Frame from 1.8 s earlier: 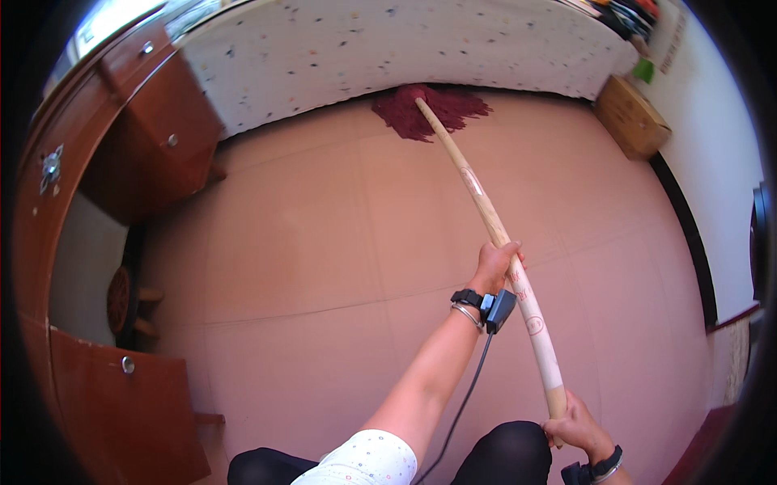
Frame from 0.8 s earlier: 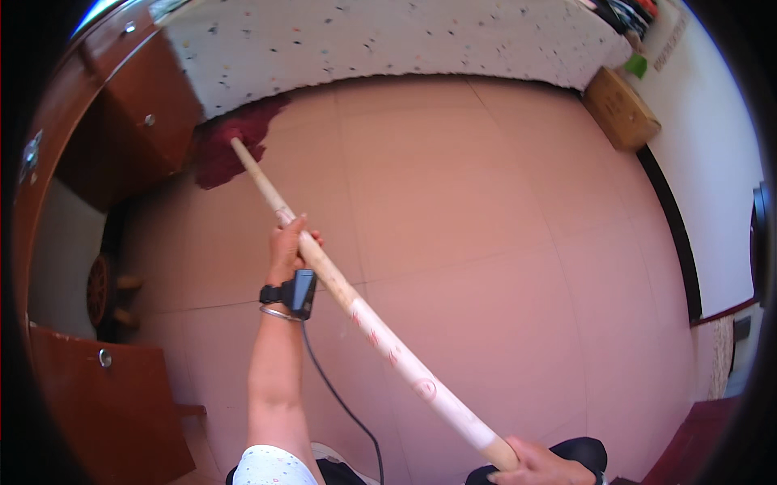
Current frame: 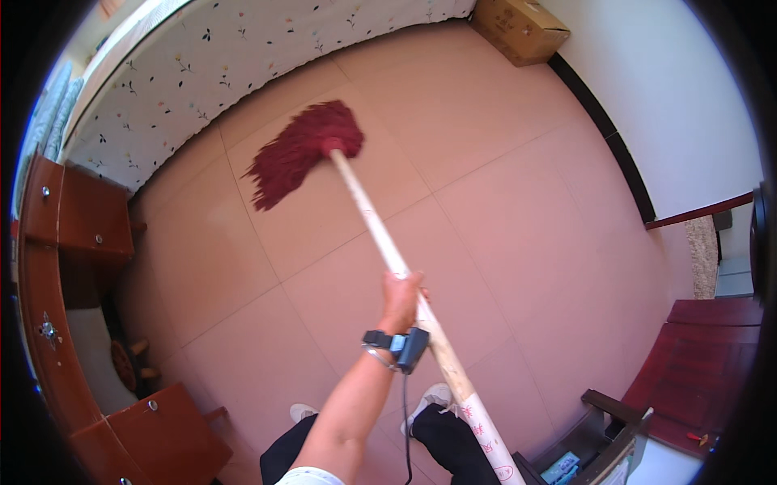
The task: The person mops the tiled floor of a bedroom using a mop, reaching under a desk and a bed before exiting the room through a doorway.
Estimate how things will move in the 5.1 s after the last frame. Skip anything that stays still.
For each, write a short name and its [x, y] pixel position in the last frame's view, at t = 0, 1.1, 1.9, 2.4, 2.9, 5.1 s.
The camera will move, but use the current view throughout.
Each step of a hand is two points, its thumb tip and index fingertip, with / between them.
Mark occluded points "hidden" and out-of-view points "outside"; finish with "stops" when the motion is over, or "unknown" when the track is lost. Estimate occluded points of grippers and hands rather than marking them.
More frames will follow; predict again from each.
red string mop with wooden handle: [388, 251] [189, 403] [371, 418] [564, 430] outside outside
left hand: [420, 273]/[412, 275] [257, 405]/[261, 408] [436, 401]/[421, 401] [595, 378]/[582, 378] [408, 475]/[414, 472] outside

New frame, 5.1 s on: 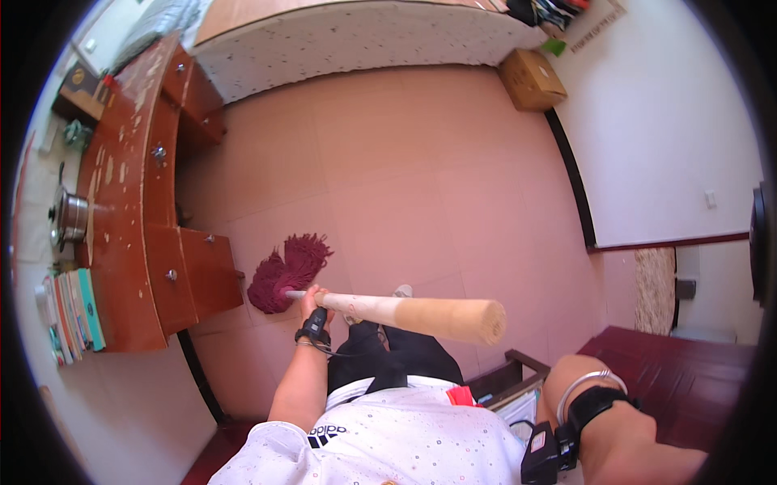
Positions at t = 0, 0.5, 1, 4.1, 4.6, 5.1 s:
red string mop with wooden handle: [330, 301] [326, 297] [308, 298] [295, 297] [286, 315] [291, 308]
left hand: [316, 281]/[317, 288] [318, 282]/[324, 288] [322, 286]/[327, 290] [304, 280]/[306, 285] [341, 285]/[346, 290] [340, 283]/[346, 286]

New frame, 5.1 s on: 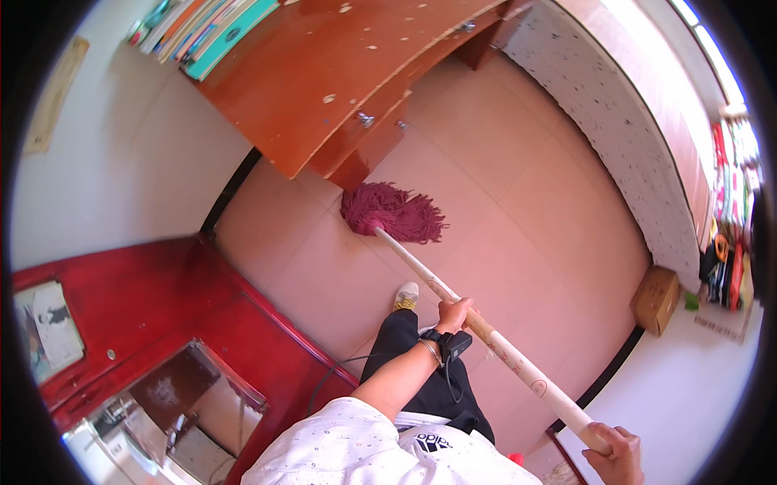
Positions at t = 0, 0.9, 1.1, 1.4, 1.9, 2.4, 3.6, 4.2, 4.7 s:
red string mop with wooden handle: [433, 283] [373, 299] [443, 326] [517, 350] [541, 323] [439, 292] [540, 393] [553, 353] [462, 302]
left hand: [467, 298]/[466, 303] [393, 302]/[390, 306] [456, 326]/[451, 329] [527, 361]/[515, 359] [551, 349]/[537, 340] [465, 301]/[449, 299] [547, 395]/[535, 393] [556, 377]/[546, 367] [478, 313]/[463, 306]
right hand: [591, 453]/[596, 428] [537, 414]/[533, 390] [579, 435]/[580, 419] [599, 478]/[601, 465] [580, 478]/[581, 466] [561, 433]/[557, 419] outside/[599, 479] [573, 474]/[572, 468] [539, 449]/[538, 444]

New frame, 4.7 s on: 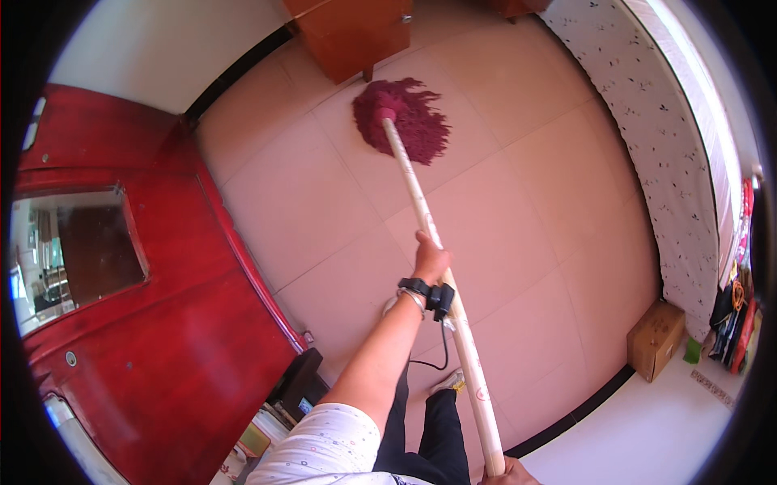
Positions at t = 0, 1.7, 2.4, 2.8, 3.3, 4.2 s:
red string mop with wooden handle: [424, 215] [542, 463] [394, 296] [314, 318] [372, 414] [417, 322]
left hand: [446, 251]/[428, 237] [550, 461]/[544, 460] [426, 304]/[422, 305] [353, 312]/[349, 313] [404, 393]/[400, 392] [420, 313]/[410, 316]
right hand: [485, 482]/[486, 474] outside outside/[508, 467] [469, 476]/[468, 447] outside outside/[519, 473]

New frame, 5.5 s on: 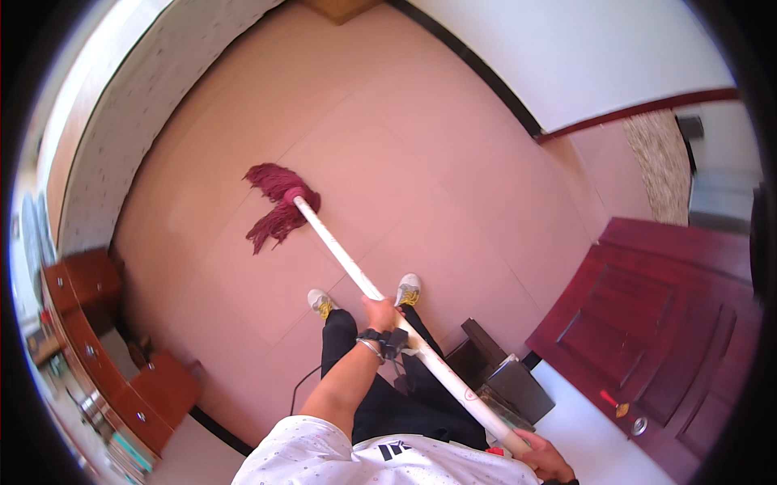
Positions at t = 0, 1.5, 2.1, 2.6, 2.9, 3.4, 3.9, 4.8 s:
red string mop with wooden handle: [361, 280] [256, 303] [158, 357] [173, 270] [152, 232] [109, 264] [97, 286] [121, 259]
left hand: [394, 294]/[379, 293] [326, 276]/[327, 282] [210, 331]/[219, 334] [269, 235]/[270, 246] [238, 189]/[241, 199] [157, 238]/[163, 246] [124, 277]/[127, 285] [141, 251]/[143, 257]
right hand: [518, 454]/[512, 434] [590, 474]/[576, 420] [190, 434]/[172, 383] unknown

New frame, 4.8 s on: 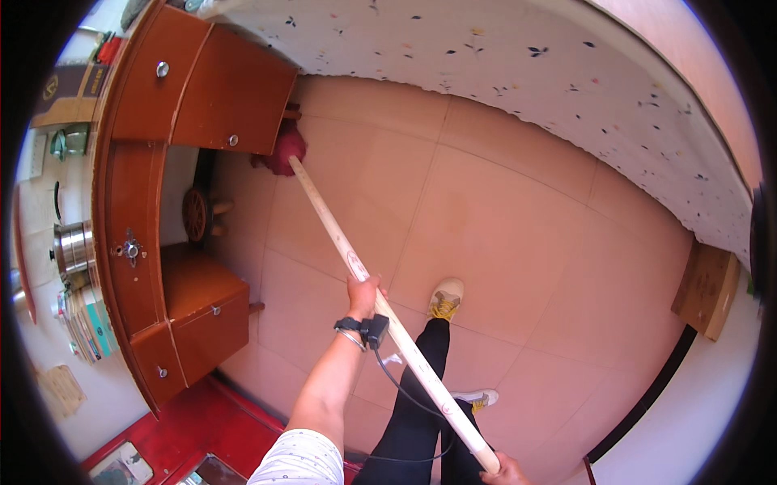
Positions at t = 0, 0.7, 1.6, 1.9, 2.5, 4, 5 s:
red string mop with wooden handle: [348, 255] [467, 280] [342, 143] [401, 206] [546, 327] [594, 366] [567, 447]
left hand: [378, 276]/[370, 277] [500, 317]/[486, 316] [361, 168]/[355, 174] [413, 230]/[410, 235] [529, 343]/[520, 335] [568, 376]/[562, 377] [517, 420]/[512, 419]
right hand: [484, 475]/[486, 457] outside [463, 407]/[471, 375] outside/[508, 464] outside unknown

